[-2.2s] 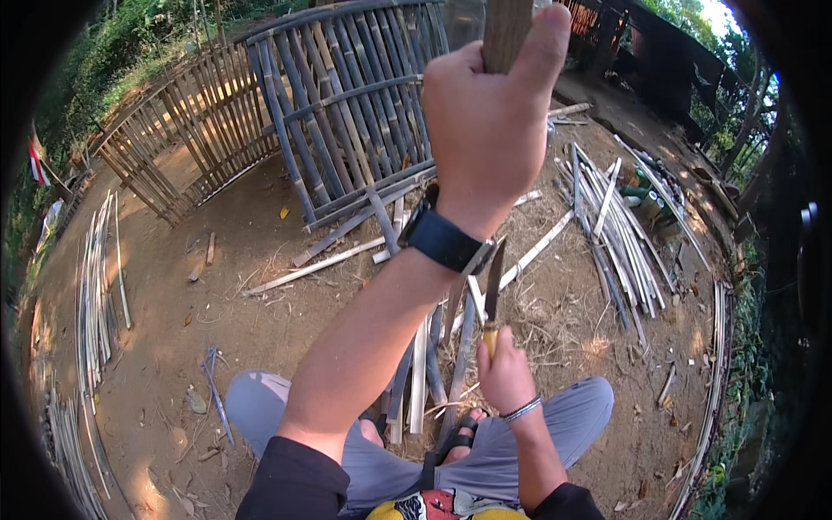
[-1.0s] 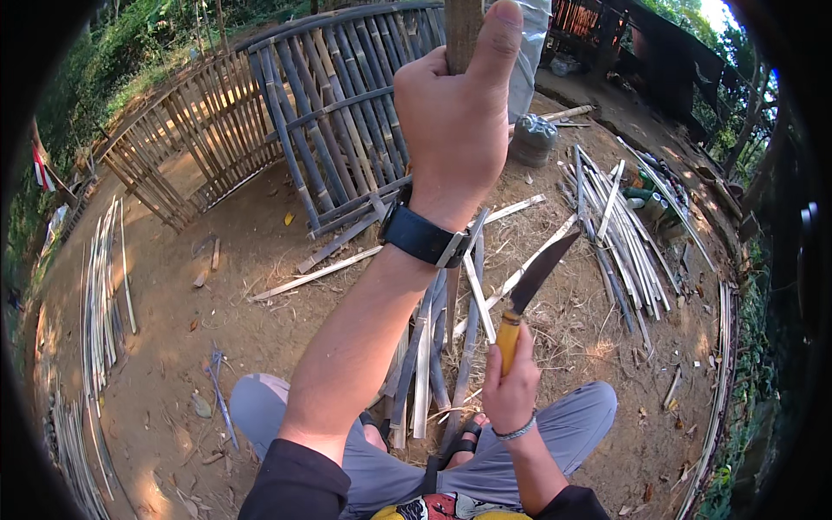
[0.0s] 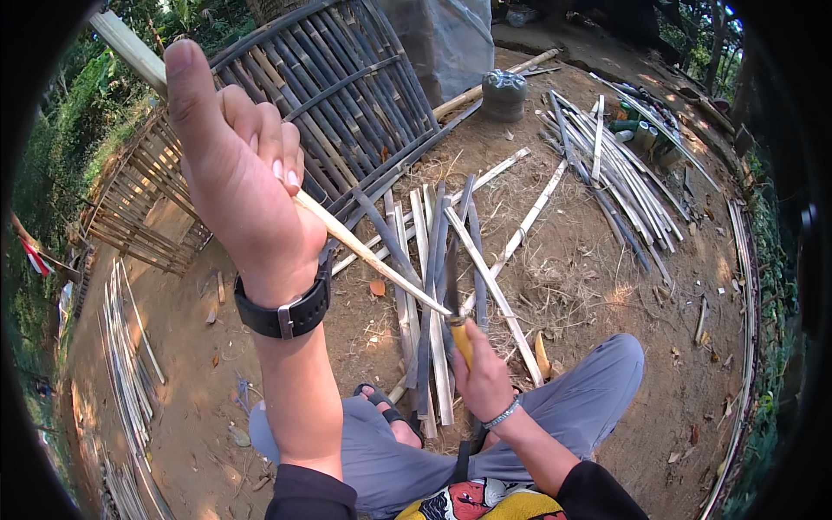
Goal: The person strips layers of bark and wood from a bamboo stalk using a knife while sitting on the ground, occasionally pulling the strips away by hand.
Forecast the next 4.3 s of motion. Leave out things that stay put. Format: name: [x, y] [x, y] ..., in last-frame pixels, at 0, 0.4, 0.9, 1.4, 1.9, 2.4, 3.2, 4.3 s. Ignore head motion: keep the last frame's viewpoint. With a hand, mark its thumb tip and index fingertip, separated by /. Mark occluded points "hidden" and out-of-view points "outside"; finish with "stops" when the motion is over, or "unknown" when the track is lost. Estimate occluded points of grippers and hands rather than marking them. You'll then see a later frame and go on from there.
long pale bamboo strip: [325, 221] [276, 329] [276, 336] [275, 341] [292, 348] [300, 360] [322, 371] [335, 379]
knife with yellow handle: [454, 307] [465, 336] [415, 352] [406, 357] [414, 355] [404, 366] [438, 352] [422, 354]
left hand: [172, 65]/[234, 154] [72, 309]/[151, 322] [86, 320]/[144, 334] [83, 344]/[144, 346] [81, 365]/[145, 358] [86, 409]/[155, 392] [94, 445]/[156, 421] [123, 493]/[166, 454]
right hand: [467, 354]/[480, 329] [464, 368]/[475, 351] [415, 370]/[420, 374] [418, 373]/[423, 374] [414, 371]/[423, 373] [416, 385]/[429, 388] [435, 369]/[441, 376] [435, 367]/[442, 377]

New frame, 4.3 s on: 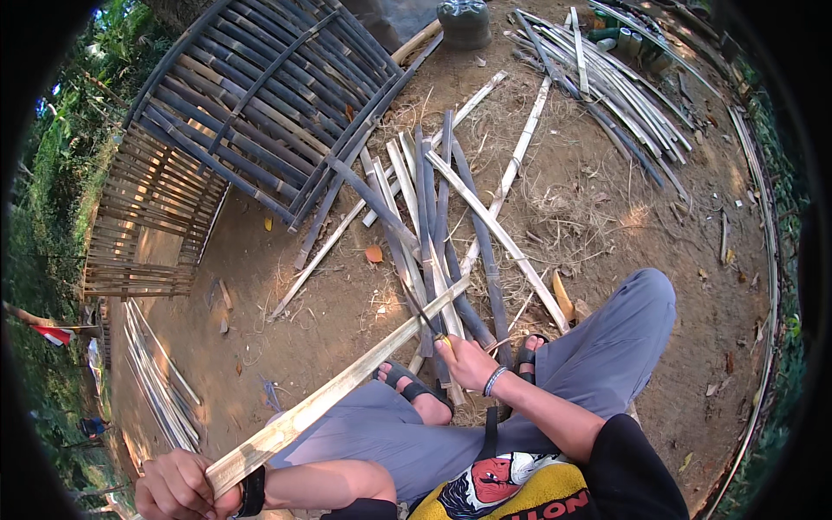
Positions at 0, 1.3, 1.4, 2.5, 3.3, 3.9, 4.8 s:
long pale bamboo strip: [318, 400] [296, 432] [293, 432] [317, 402] [328, 391] [351, 403] [381, 423]
knife with yellow handle: [429, 325] [364, 414] [375, 401] [429, 339] [430, 325] [430, 328] [449, 360]
right hand: [445, 338]/[456, 346] [389, 420]/[401, 409] [392, 416]/[404, 407] [435, 356]/[449, 356] [440, 339]/[455, 336] [441, 346]/[453, 340] [458, 382]/[470, 377]

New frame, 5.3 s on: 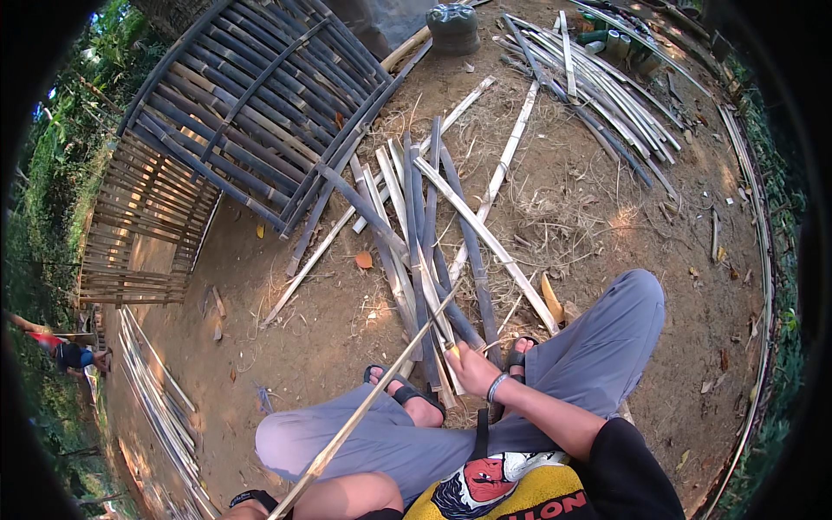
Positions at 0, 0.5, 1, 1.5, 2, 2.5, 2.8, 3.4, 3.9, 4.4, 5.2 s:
long pale bamboo strip: [354, 417] [335, 409] [335, 406] [301, 417] [300, 414] [322, 399] [325, 395] [307, 396] [312, 391] [309, 390] [292, 388]
knife with yellow handle: [445, 338] [429, 333] [452, 316] [431, 333] [416, 342] [433, 311] [443, 307] [424, 316] [417, 319] [423, 314] [453, 306]
right hand: [447, 353]/[457, 353] [430, 348]/[444, 346] [452, 331]/[464, 330] [441, 355]/[455, 350] [424, 358]/[437, 348] [452, 323]/[459, 317] [462, 325]/[467, 319] [442, 333]/[447, 332] [437, 336]/[440, 333] [440, 329]/[441, 327] [458, 322]/[471, 318]

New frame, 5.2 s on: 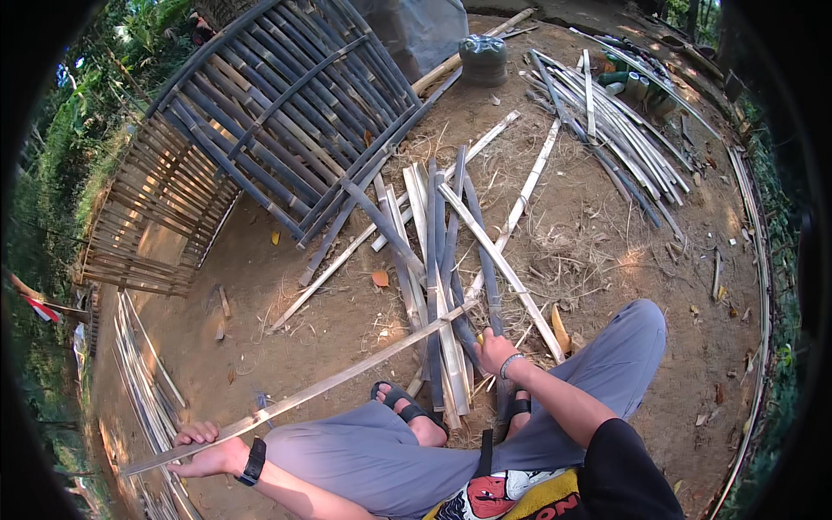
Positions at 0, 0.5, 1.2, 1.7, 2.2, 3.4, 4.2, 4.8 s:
long pale bamboo strip: [312, 390] [313, 381] [315, 385] [323, 376] [307, 367] [302, 164] [410, 255] [431, 230]
knife with yellow handle: [473, 328] [456, 325] [450, 324] [472, 308] [497, 266] [407, 215] [465, 207] [473, 223]
left hand: [164, 462]/[184, 441] [162, 448]/[183, 433] [159, 454]/[180, 441] [159, 444]/[184, 432] [144, 424]/[152, 386] [295, 191]/[283, 180] [393, 291]/[376, 279] [402, 310]/[395, 265]
right hand: [477, 344]/[488, 341] [461, 347]/[469, 345] [459, 341]/[467, 336] [481, 331]/[487, 322] [496, 282]/[511, 276] [392, 262]/[414, 239] [443, 202]/[443, 213] [457, 205]/[455, 217]

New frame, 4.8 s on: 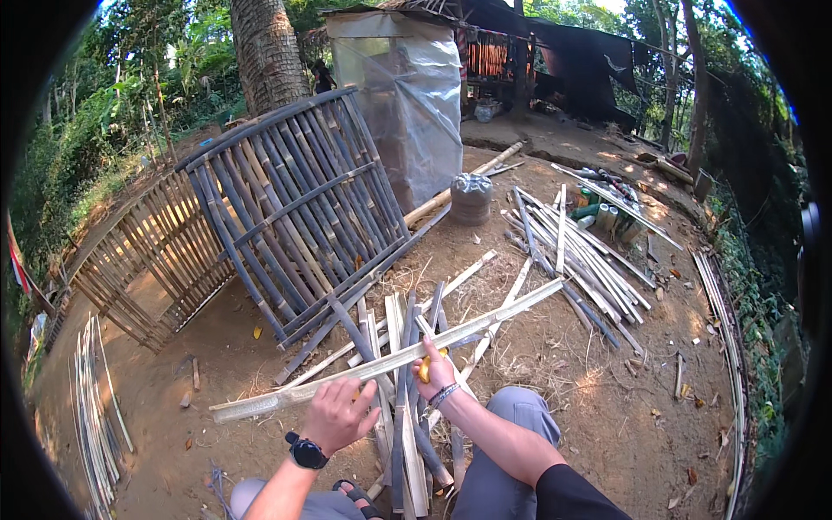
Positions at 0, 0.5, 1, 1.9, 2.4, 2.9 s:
long pale bamboo strip: [403, 356] [353, 377] [268, 380] [270, 466] [277, 441] [274, 437]
knife with yellow handle: [439, 354] [417, 379] [350, 454] [384, 473] [395, 457] [396, 441]
left hand: [373, 418]/[372, 381] [290, 374]/[321, 351] [176, 374]/[207, 387] [205, 455]/[232, 469] [232, 425]/[251, 437] [225, 417]/[251, 440]
right hand: [427, 337]/[425, 347] [409, 352]/[409, 364] [364, 479]/[380, 473] [397, 488]/[408, 483] [402, 474]/[413, 472] [402, 460]/[411, 458]

